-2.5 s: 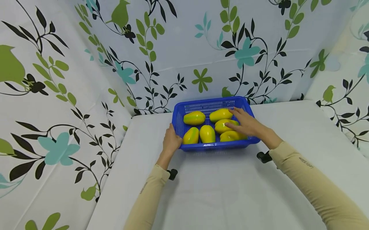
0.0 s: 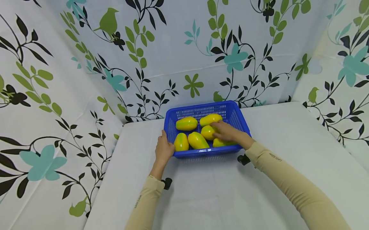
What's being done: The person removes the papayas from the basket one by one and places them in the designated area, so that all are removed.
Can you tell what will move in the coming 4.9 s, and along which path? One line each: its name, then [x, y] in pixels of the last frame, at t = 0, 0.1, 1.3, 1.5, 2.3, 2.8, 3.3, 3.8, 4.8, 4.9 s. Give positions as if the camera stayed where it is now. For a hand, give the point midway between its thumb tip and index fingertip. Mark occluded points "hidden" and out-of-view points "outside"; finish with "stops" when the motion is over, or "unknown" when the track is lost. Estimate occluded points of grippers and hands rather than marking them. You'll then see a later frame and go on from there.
yellow papaya: [210, 132] [210, 132] [211, 121] [214, 116] [230, 105] [243, 101] [248, 107] [249, 115] [251, 119] [251, 120]
right hand: [208, 130] [207, 130] [208, 121] [211, 115] [227, 104] [241, 102] [246, 106] [247, 114] stops

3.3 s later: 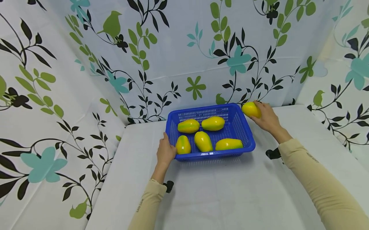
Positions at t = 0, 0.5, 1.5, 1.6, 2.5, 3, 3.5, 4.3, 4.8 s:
yellow papaya: [251, 110] [252, 117] [254, 122] [253, 123] [256, 128] stops
right hand: [249, 109] [250, 116] [251, 118] [251, 117] [238, 111] [225, 116] [216, 127] [214, 139] [213, 144]

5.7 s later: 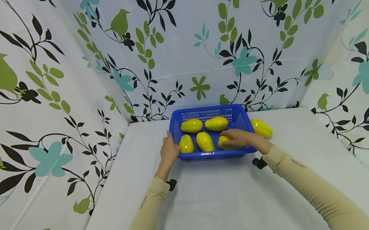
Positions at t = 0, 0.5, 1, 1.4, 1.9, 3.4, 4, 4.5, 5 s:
yellow papaya: [228, 142] [231, 130] [238, 118] [248, 118] [266, 128] [265, 137] [268, 140] stops
right hand: [217, 139] [219, 127] [228, 115] [238, 114] [254, 123] [254, 135] [256, 125] [241, 117] [231, 117]

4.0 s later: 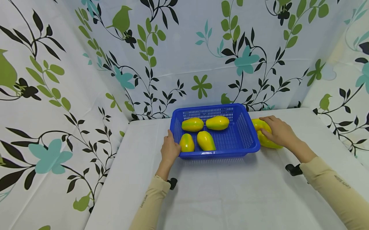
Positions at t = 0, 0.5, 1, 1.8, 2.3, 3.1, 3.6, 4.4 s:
right hand: [257, 125] [243, 116] [233, 116] [210, 118] [204, 124] [198, 133] [197, 135] [199, 132]

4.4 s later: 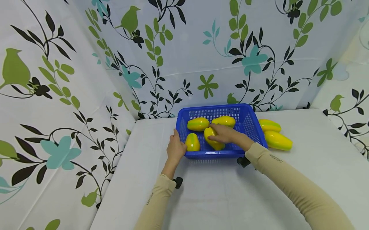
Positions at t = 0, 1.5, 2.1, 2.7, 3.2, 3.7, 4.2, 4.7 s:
yellow papaya: [214, 139] [249, 118] [271, 127] [280, 145] [281, 159] [280, 160] [279, 159] [271, 160]
right hand: [205, 131] [243, 109] [265, 117] [271, 136] [268, 151] [266, 152] [266, 151] [267, 144]

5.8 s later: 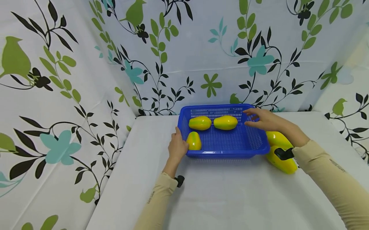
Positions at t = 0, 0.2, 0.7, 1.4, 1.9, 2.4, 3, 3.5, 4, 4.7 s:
yellow papaya: [225, 123] [225, 123] [225, 123] [224, 123] [223, 124] [222, 124] [226, 120] [240, 119] [257, 111] [285, 111]
right hand: [240, 119] [234, 117] [223, 117] [220, 119] [219, 123] [219, 122] [224, 119] [237, 118] [254, 111] [284, 110]

